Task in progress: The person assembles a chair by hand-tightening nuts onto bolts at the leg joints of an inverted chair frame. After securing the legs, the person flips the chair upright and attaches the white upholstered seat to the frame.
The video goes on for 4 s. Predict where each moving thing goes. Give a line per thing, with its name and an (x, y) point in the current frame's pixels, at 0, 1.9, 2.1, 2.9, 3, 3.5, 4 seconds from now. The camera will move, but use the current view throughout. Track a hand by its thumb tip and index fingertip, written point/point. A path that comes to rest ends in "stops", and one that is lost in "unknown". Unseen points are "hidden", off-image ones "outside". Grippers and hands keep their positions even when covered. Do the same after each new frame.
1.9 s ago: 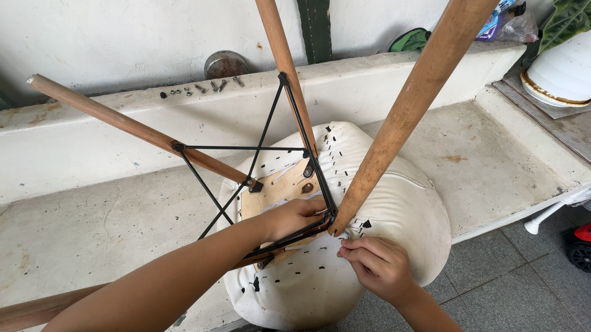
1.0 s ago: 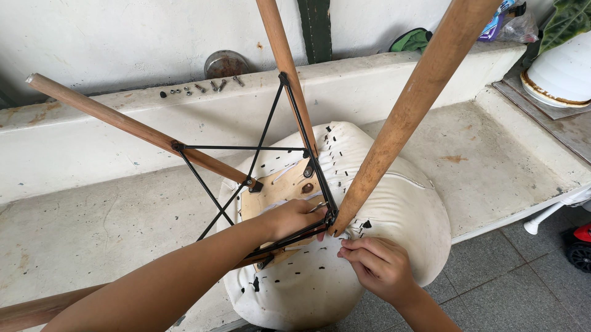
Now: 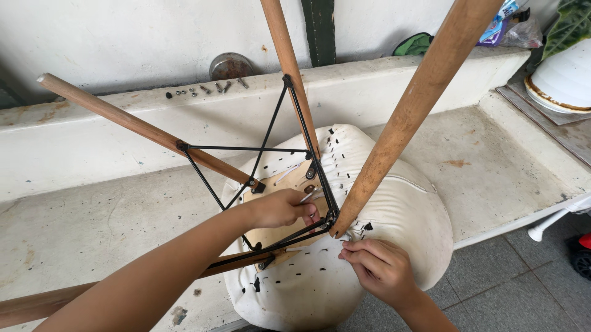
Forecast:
small silver wrench: (307, 196) (181, 76) (174, 72) (288, 182) (301, 199) stops
left hand: (316, 207)/(317, 218) (191, 90)/(181, 91) (185, 78)/(178, 83) (304, 197)/(290, 202) (315, 219)/(305, 219) (322, 224)/(316, 223) (321, 221)/(315, 220)

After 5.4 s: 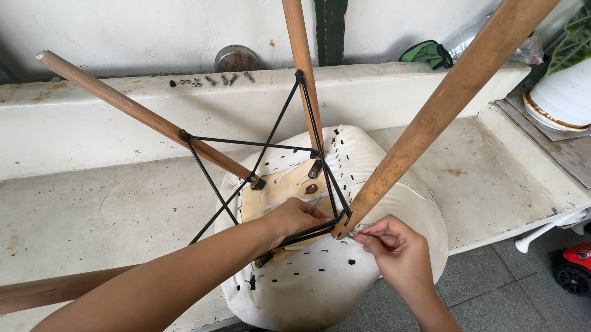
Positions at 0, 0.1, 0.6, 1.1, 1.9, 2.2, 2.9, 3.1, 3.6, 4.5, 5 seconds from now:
metal hex key: (358, 234) (358, 235) (355, 235) (358, 236) (357, 236) (357, 232) (355, 231) (355, 236) (351, 242) stops
right hand: (363, 237)/(364, 235) (363, 236)/(367, 234) (359, 237)/(363, 236) (362, 238)/(365, 237) (361, 239)/(365, 240) (359, 236)/(367, 236) (355, 227)/(364, 230) (358, 235)/(367, 239) (344, 261)/(351, 259) (353, 244)/(353, 237) (360, 244)/(362, 245)

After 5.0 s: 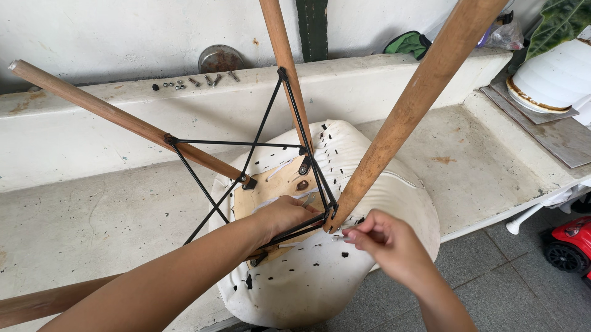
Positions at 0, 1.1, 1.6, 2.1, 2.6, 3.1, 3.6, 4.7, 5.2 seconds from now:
metal hex key: (343, 237) (347, 231) (350, 233) (355, 228) (352, 228) (346, 231) (347, 230) (355, 231) (346, 231)

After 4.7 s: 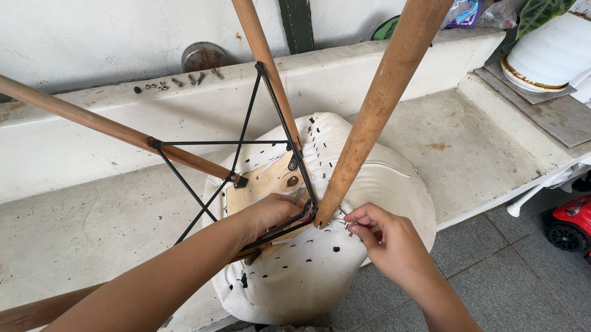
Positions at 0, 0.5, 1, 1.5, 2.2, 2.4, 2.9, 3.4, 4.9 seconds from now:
white upholstered chair with wooden legs: (303, 190) (303, 190) (303, 190) (303, 190) (303, 190) (303, 190) (303, 190) (303, 190) (326, 199)
small silver wrench: (297, 196) (298, 196) (298, 194) (296, 196) (297, 196) (297, 196) (298, 194) (298, 196) (301, 124)
metal hex key: (348, 224) (339, 224) (339, 225) (338, 225) (334, 222) (333, 223) (335, 223) (339, 225) (450, 216)
left hand: (311, 213)/(311, 214) (311, 213)/(311, 215) (308, 213)/(311, 213) (307, 212)/(312, 214) (305, 214)/(312, 216) (304, 213)/(311, 215) (308, 210)/(310, 213) (312, 211)/(311, 213) (346, 158)/(308, 142)
right hand: (351, 230)/(348, 223) (350, 231)/(347, 227) (350, 234)/(347, 231) (344, 231)/(341, 226) (350, 238)/(339, 225) (341, 230)/(339, 223) (345, 242)/(342, 228) (349, 237)/(350, 232) (442, 221)/(434, 221)

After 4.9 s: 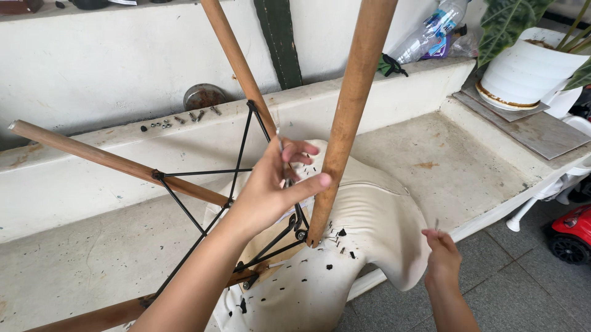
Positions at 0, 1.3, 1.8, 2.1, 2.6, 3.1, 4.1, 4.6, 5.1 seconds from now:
white upholstered chair with wooden legs: (309, 214) (412, 138) (325, 119) (320, 114) (308, 103) (309, 108) (309, 112) stops
small silver wrench: (282, 152) (204, 178) (186, 225) (174, 258) (274, 144) (286, 146) stops
metal hex key: (436, 226) hidden hidden hidden (434, 186) (371, 185) (365, 183) stops
left hand: (320, 177)/(290, 167) (226, 177)/(220, 194) (234, 202)/(240, 213) (220, 208)/(196, 222) (333, 158)/(289, 158) (338, 161)/(299, 166) stops

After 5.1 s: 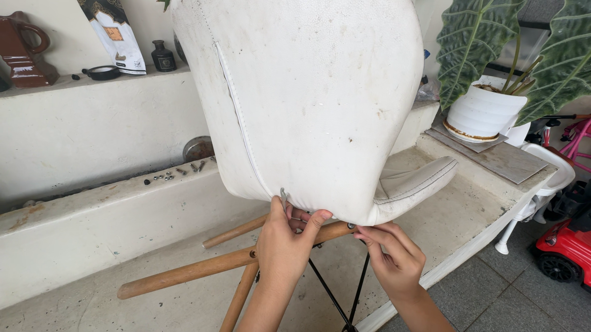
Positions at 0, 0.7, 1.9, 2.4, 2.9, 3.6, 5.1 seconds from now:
metal hex key: (357, 230) (355, 231) (359, 225) (342, 218) (351, 224) (357, 229) (358, 226)
right hand: (363, 231)/(361, 226) (356, 234)/(359, 225) (354, 230)/(355, 219) (347, 221)/(356, 220) (355, 224)/(361, 227) (361, 224)/(363, 227) (363, 224)/(364, 223)

